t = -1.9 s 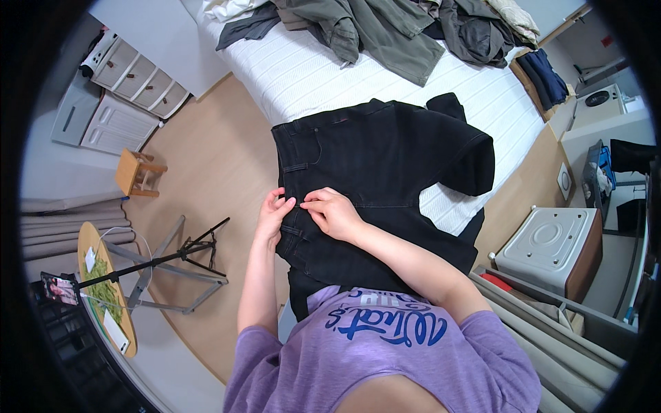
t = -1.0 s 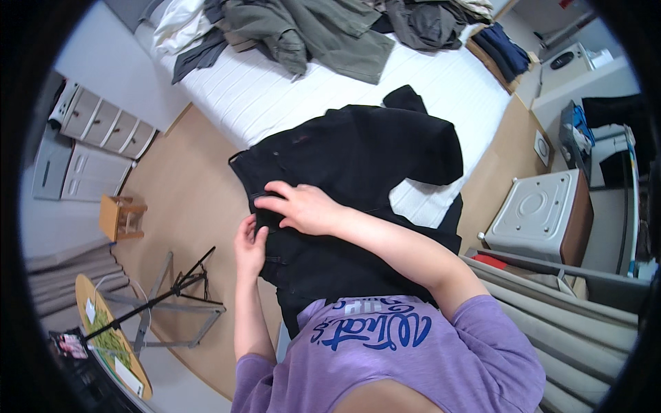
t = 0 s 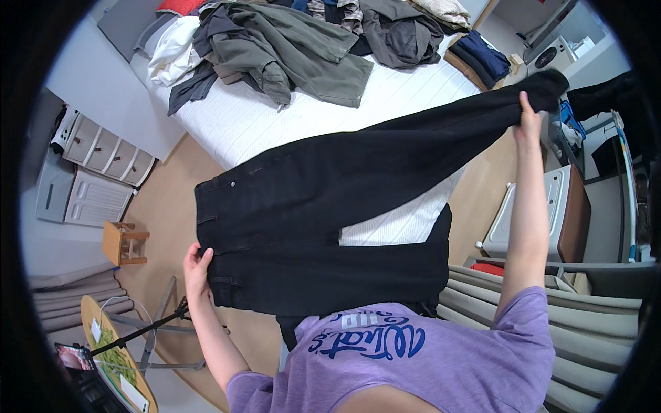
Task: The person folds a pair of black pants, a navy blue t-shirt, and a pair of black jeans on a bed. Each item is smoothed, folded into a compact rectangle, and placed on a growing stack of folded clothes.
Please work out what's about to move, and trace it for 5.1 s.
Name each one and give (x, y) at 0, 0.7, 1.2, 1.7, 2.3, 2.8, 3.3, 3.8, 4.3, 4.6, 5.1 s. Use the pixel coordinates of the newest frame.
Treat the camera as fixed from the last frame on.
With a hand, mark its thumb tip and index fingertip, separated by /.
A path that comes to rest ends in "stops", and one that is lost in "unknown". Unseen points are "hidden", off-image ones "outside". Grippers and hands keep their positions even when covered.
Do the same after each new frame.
black jeans: (315, 212) (322, 223) (315, 237) (330, 241) (331, 201) (332, 198) (338, 194) (336, 189) (353, 192) (351, 195) (348, 198)
left hand: (212, 248)/(208, 241) (228, 246)/(227, 237) (266, 251)/(260, 237) (263, 235)/(261, 227) (258, 235)/(254, 232) (262, 232)/(257, 223) (253, 232)/(252, 216) (262, 233)/(262, 226) (285, 226)/(282, 224) (293, 231)/(287, 222) (287, 229)/(282, 221)
right hand: (517, 91)/(517, 89) (446, 251)/(444, 258) (337, 220)/(311, 212) (291, 229)/(282, 227) (267, 235)/(267, 230) (267, 234)/(268, 228) (285, 228)/(289, 227) (279, 228)/(284, 225) (299, 226)/(296, 222) (302, 223)/(299, 217) (303, 231)/(299, 221)

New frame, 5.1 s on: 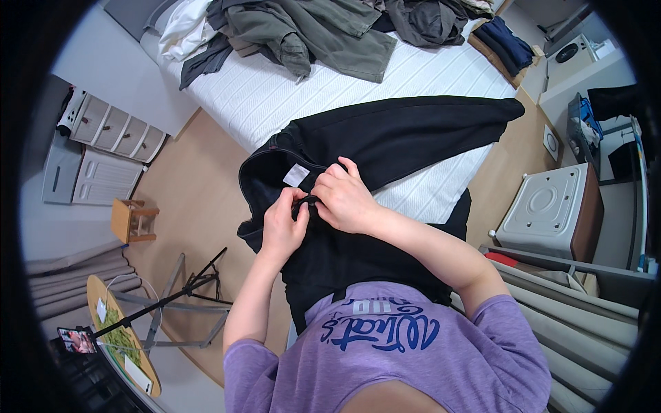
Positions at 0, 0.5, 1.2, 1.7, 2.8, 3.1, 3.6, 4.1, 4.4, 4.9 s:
black jeans: (370, 173) (376, 172) (340, 166) (318, 187) (314, 208) (326, 211) (320, 208) (307, 207) (325, 222) (362, 240)
left hand: (304, 203)/(300, 195) (303, 199)/(290, 199) (224, 215)/(217, 202) (223, 209)/(229, 208) (167, 252)/(178, 237) (156, 242)/(166, 226) (131, 240)/(140, 228) (147, 240)/(155, 231) (141, 244)/(148, 235) (156, 258)/(151, 240)
right hand: (320, 207)/(318, 196) (314, 199)/(317, 177) (343, 214)/(348, 176) (461, 216)/(460, 222) (455, 242)/(445, 238) (483, 239)/(462, 233) (497, 229)/(498, 228) (485, 217)/(478, 218) (522, 212)/(519, 208) (621, 253)/(619, 250)

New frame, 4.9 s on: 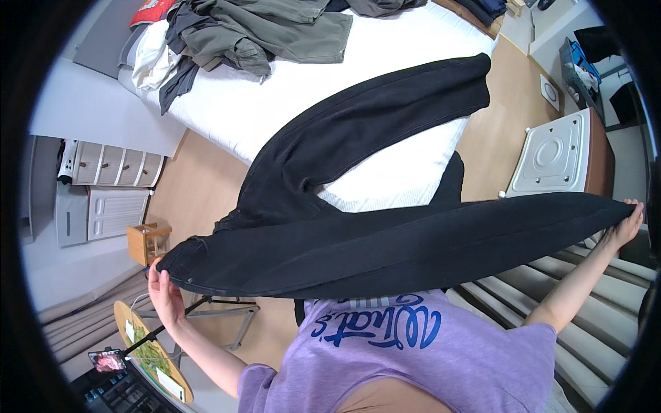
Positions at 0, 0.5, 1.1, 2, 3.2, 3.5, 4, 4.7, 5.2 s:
black jeans: (320, 227) (370, 142) (371, 138) (363, 130) (383, 190) (381, 173) (400, 192) (363, 98) (343, 91)
left hand: (161, 273)/(156, 258) (192, 192)/(185, 186) (253, 161)/(246, 160) (247, 178)/(250, 175) (278, 216)/(280, 204) (222, 189)/(223, 181) (319, 264)/(317, 256) (187, 86)/(188, 60) (289, 149)/(277, 130)
right hand: (638, 206)/(635, 202) (538, 59)/(543, 63) (481, 78)/(487, 64) (490, 43)/(488, 43) unknown

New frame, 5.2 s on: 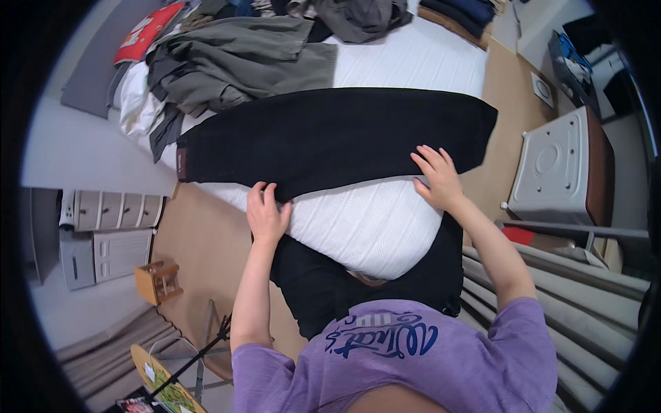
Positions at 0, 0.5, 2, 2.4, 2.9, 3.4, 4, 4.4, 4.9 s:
black jeans: (336, 136) (351, 142) (361, 181) (365, 187) (361, 171) (408, 226) (354, 150) (346, 149) (346, 149)
left hand: (287, 200)/(273, 183) (255, 217)/(250, 198) (272, 155)/(264, 154) (279, 162)/(274, 164) (236, 193)/(221, 191) (217, 242)/(216, 231) (200, 137)/(193, 111) (314, 198)/(309, 172) (333, 196)/(331, 171)
right hand: (418, 180)/(414, 155) (443, 165)/(436, 147) (479, 125)/(476, 125) (481, 125)/(471, 131) (545, 107)/(543, 107) unknown

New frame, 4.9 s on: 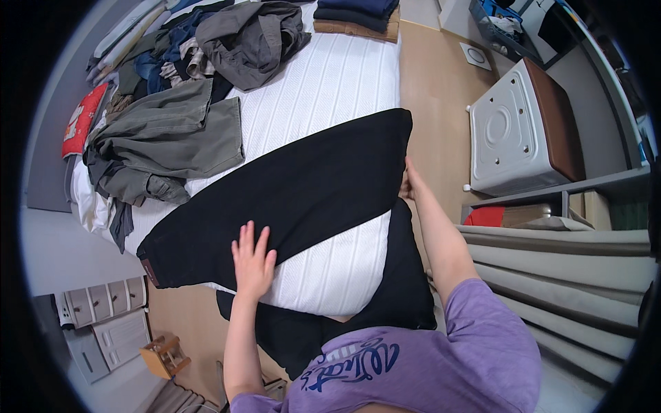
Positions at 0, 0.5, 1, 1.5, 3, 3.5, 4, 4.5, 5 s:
black jeans: (289, 196) (289, 198) (273, 214) (268, 222) (251, 215) (211, 221) (253, 221) (136, 306) (227, 241)
left hand: (274, 253)/(265, 229) (272, 245)/(268, 223) (239, 289)/(235, 281) (257, 294)/(246, 275) (303, 188)/(295, 164) (228, 240)/(247, 207) (223, 214)/(205, 205) (128, 140)/(160, 67) (294, 217)/(280, 190)
right hand: (412, 151)/(405, 158) (408, 159)/(397, 159) (478, 120)/(468, 120) (456, 145)/(450, 145) (486, 127)/(480, 105) (242, 282)/(199, 255) (279, 305)/(260, 288) (301, 179)/(292, 146) (365, 156)/(363, 146)

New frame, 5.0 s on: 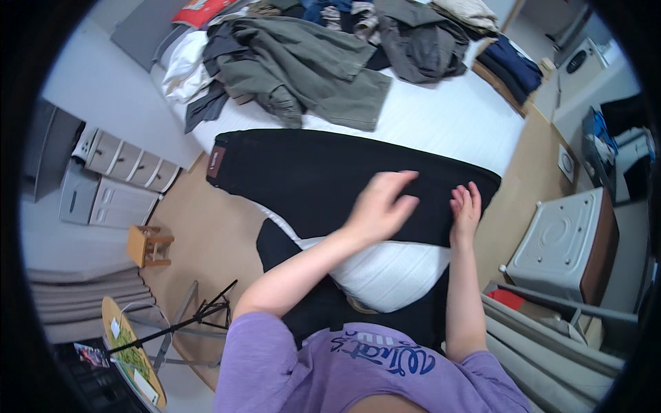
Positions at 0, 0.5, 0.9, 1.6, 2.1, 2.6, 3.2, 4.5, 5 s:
black jeans: (336, 184) (314, 184) (280, 185) (239, 262) (228, 275) (211, 279) (259, 331) (378, 223) (376, 189)
left hand: (409, 202)/(411, 174) (224, 162)/(218, 167) (201, 194)/(202, 183) (198, 275)/(214, 250) (229, 261)/(219, 242) (217, 256)/(214, 237) (113, 345)/(97, 310) (277, 267)/(287, 252) (271, 211)/(273, 204)
right hand: (466, 191)/(467, 183) (330, 155)/(337, 133) (324, 178)/(319, 167) (231, 259)/(220, 232) (220, 231)/(226, 231) (187, 211)/(185, 195) (393, 242)/(387, 217) (490, 245)/(490, 229) (551, 160)/(541, 147)

